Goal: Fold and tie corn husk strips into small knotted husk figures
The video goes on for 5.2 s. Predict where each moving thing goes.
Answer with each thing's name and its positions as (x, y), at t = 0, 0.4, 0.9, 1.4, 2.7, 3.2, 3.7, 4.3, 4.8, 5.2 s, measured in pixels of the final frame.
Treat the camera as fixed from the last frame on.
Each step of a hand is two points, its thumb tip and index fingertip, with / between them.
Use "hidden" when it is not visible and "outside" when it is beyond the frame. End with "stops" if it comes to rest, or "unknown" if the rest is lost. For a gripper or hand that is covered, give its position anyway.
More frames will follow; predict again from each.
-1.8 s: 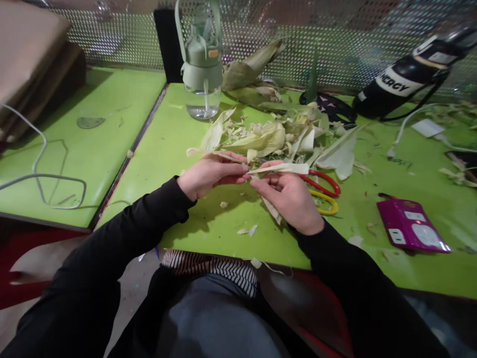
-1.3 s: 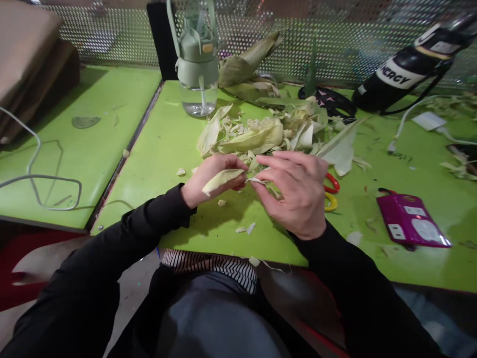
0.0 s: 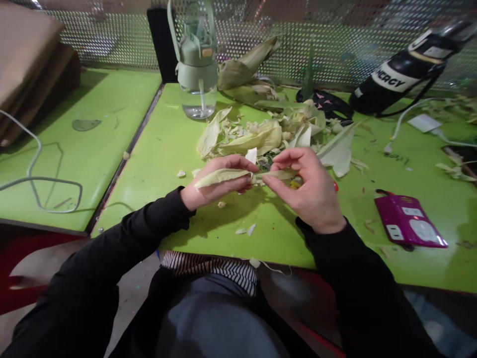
knotted corn husk strips: (255, 177) (249, 184) (245, 185) (250, 185) (257, 203) (254, 193) (250, 186) (250, 186) (256, 185) (262, 182)
left hand: (255, 178)/(256, 172) (251, 185)/(251, 181) (248, 198)/(248, 197) (254, 200)/(257, 198) (259, 202)/(254, 208) (252, 189)/(254, 196) (250, 182)/(255, 188) (250, 181)/(256, 186) (258, 188)/(261, 189) (260, 189)/(261, 184)
right hand: (262, 176)/(273, 162) (253, 187)/(255, 179) (246, 186)/(249, 176) (250, 180)/(253, 174) (273, 170)/(260, 177) (259, 190)/(268, 204) (256, 185)/(255, 189) (256, 185)/(254, 187) (261, 188)/(261, 192) (263, 181)/(264, 186)

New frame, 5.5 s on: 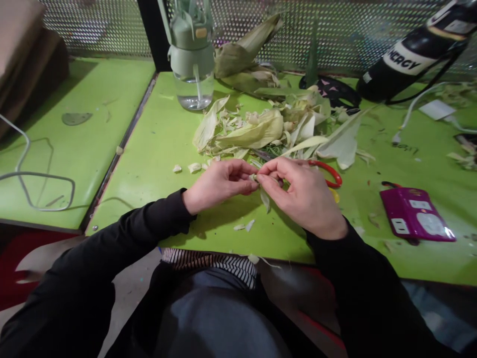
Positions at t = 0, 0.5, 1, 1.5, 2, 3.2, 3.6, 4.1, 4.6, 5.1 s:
knotted corn husk strips: (256, 179) (255, 174) (255, 175) (267, 169) (263, 171) (257, 173) (255, 177) (253, 177) (257, 165) (249, 161)
left hand: (259, 186)/(259, 177) (260, 180)/(256, 173) (262, 183)/(258, 175) (257, 175)/(263, 164) (262, 170)/(250, 161) (264, 166)/(253, 174) (264, 173)/(251, 187) (262, 167)/(245, 193) (248, 149)/(255, 166) (248, 150)/(258, 168)
right hand: (258, 174)/(261, 180) (258, 171)/(257, 175) (257, 173)/(258, 177) (279, 154)/(268, 150) (247, 178)/(251, 168) (266, 167)/(265, 173) (265, 165)/(267, 170) (267, 160)/(269, 165) (272, 160)/(270, 153) (254, 171)/(247, 170)

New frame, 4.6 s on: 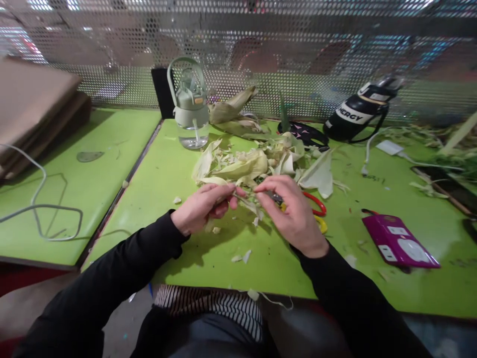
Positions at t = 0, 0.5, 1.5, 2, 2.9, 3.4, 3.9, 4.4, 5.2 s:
left hand: (237, 184)/(244, 199) (237, 185)/(246, 201) (248, 191)/(256, 199) (247, 196)/(246, 202) (247, 198)/(238, 221) (250, 205)/(242, 224) (240, 194)/(236, 211) (236, 195)/(234, 214) (253, 211)/(251, 199)
right hand: (257, 194)/(255, 187) (243, 204)/(238, 202) (244, 201)/(245, 202) (256, 196)/(259, 207) (245, 197)/(243, 206) (248, 193)/(252, 202) (240, 204)/(246, 202) (240, 204)/(244, 205) (251, 195)/(248, 195)

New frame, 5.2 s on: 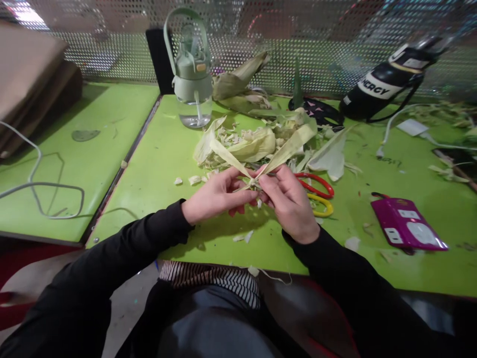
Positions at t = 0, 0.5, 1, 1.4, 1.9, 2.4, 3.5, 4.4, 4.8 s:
knotted corn husk strips: (253, 181) (251, 185) (243, 168) (247, 175) (246, 178) (249, 176) (248, 171) (249, 176) (253, 179)
left hand: (260, 192)/(258, 179) (265, 192)/(249, 188) (246, 171)/(250, 165) (251, 178)/(256, 175) (249, 179)/(256, 177) (249, 177)/(255, 177) (249, 171)/(247, 168) (258, 182)/(256, 178) (260, 180)/(256, 188)
right hand: (258, 174)/(255, 175) (255, 179)/(255, 177) (237, 191)/(240, 197) (235, 198)/(245, 213) (235, 201)/(241, 214) (243, 186)/(250, 176) (253, 175)/(256, 181) (256, 182)/(257, 182) (257, 189)/(251, 194)

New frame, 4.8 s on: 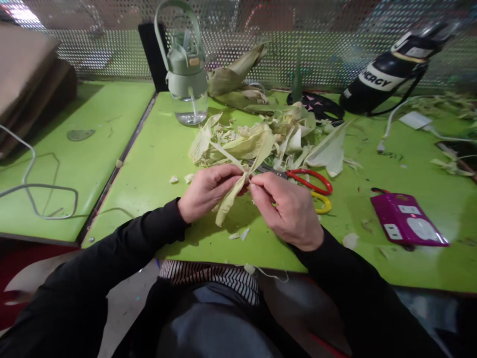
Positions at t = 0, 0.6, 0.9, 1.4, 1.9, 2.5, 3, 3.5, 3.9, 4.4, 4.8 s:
knotted corn husk strips: (247, 175) (245, 172) (244, 167) (247, 171) (247, 173) (253, 180) (253, 191) (253, 180) (249, 176) stops
left hand: (253, 177)/(250, 184) (250, 172)/(248, 176) (241, 171)/(248, 166) (242, 176)/(245, 177) (249, 171)/(246, 186) (255, 180)/(249, 184) (252, 189)/(250, 196) (247, 180)/(248, 186) (248, 177)/(246, 179) stops
right hand: (252, 185)/(246, 191) (248, 186)/(254, 184) (246, 181)/(245, 186) (247, 179)/(244, 183) (252, 179)/(250, 179) (257, 184)/(256, 180) (261, 189)/(259, 191) (262, 181)/(264, 175) (250, 181)/(251, 183) (247, 186)/(246, 196) (260, 179)/(257, 179)

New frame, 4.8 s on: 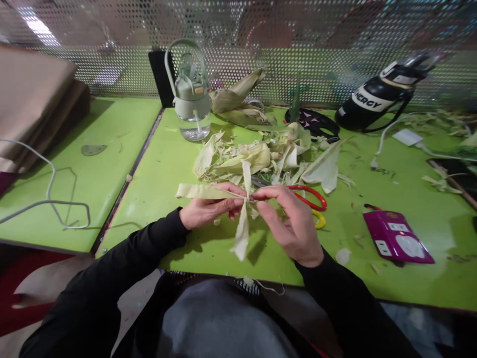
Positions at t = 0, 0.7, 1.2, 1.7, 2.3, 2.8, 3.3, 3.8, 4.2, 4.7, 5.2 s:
knotted corn husk strips: (247, 199) (250, 205) (247, 200) (248, 200) (248, 209) (245, 194) (248, 196) (246, 197) (249, 199) (250, 192) (243, 188)
left hand: (246, 202)/(246, 202) (244, 210)/(250, 206) (252, 203)/(249, 205) (252, 203)/(245, 200) (246, 207)/(243, 211) (247, 195)/(244, 195) (245, 202)/(249, 200) (249, 204)/(247, 200) (247, 201)/(247, 206) (248, 201)/(249, 193) (240, 186)/(242, 183)
right hand: (257, 202)/(253, 201) (247, 217)/(249, 230) (255, 203)/(252, 196) (253, 204)/(251, 204) (255, 208)/(253, 213) (249, 201)/(249, 202) (250, 200)/(251, 202) (251, 201)/(249, 204) (250, 209)/(248, 214) (254, 198)/(252, 196) (250, 195)/(253, 191)

